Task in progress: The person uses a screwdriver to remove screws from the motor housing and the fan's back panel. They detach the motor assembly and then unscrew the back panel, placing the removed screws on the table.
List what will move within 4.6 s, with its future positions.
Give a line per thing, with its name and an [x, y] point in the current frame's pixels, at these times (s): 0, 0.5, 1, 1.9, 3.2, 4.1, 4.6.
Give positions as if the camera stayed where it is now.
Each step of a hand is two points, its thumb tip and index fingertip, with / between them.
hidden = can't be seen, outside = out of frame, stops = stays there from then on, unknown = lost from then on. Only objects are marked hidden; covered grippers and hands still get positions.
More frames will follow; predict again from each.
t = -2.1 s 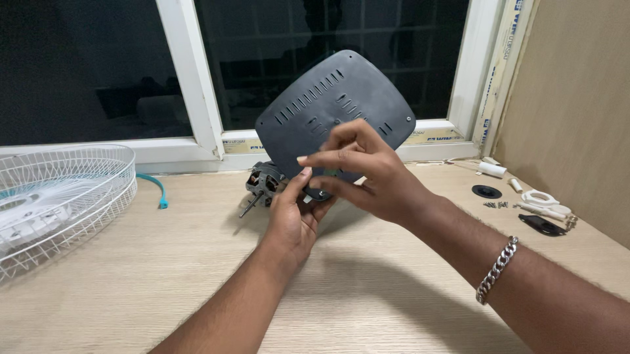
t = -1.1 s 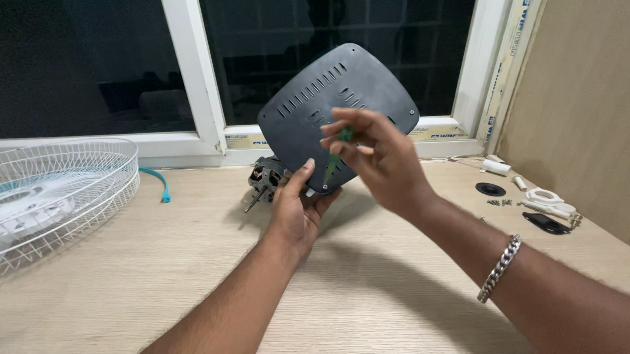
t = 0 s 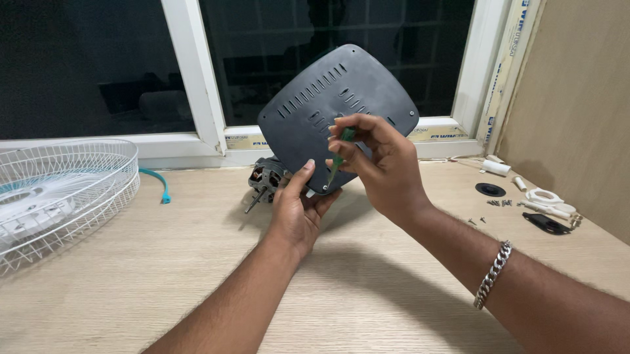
green screwdriver: [339, 157] [335, 160] [329, 171] [340, 155] [333, 182] [347, 212] [359, 178]
right hand: [340, 145]/[338, 125] [332, 156]/[331, 134] [325, 170]/[314, 149] [341, 146]/[335, 120] [321, 193]/[312, 168] [353, 173]/[338, 185] [356, 176]/[347, 169]

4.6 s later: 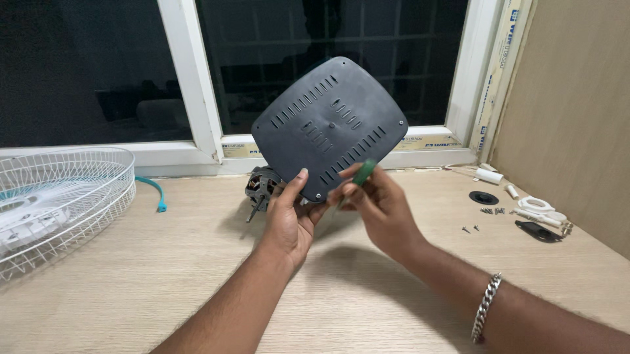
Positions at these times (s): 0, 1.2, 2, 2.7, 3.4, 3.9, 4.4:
black fan base with vented panel and motor: [331, 126] [335, 127] [332, 126] [331, 127] [334, 127] [337, 131] [343, 135]
green screwdriver: [353, 187] [356, 178] [337, 177] [333, 177] [336, 183] [338, 178] [336, 191]
right hand: [350, 185]/[342, 178] [358, 170]/[350, 171] [330, 189]/[324, 157] [330, 185]/[320, 160] [325, 190]/[324, 166] [324, 196]/[326, 186] [326, 205]/[330, 195]

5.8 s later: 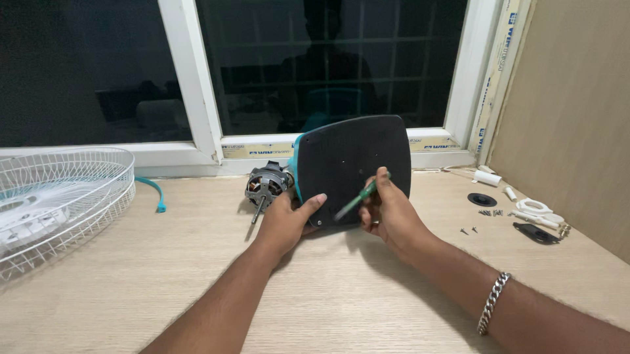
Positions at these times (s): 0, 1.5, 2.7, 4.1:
black fan base with vented panel and motor: [354, 169] [327, 130] stops
green screwdriver: [360, 197] [364, 184] [342, 188] [341, 190]
left hand: [324, 195]/[316, 197] [315, 179]/[320, 184] [314, 180]/[317, 183] [311, 179]/[312, 187]
right hand: [383, 170]/[368, 195] [360, 185]/[351, 180] [336, 203]/[334, 174] [339, 200]/[331, 174]

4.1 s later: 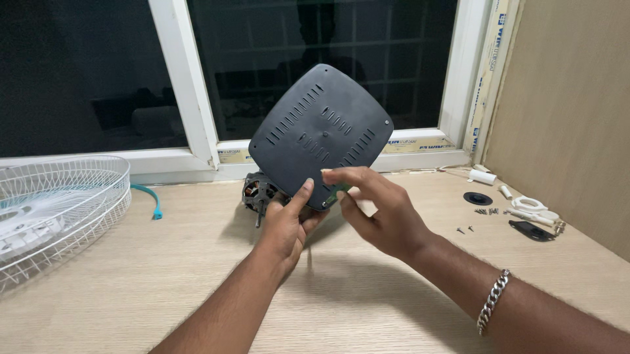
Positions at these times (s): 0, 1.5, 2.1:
black fan base with vented panel and motor: [323, 135] [332, 140] [344, 149]
green screwdriver: [337, 192] [343, 205] [341, 209]
left hand: [307, 182]/[309, 189] [316, 187]/[313, 183] [326, 193]/[317, 194]
right hand: [335, 202]/[326, 176] [331, 216]/[335, 208] [335, 224]/[345, 214]

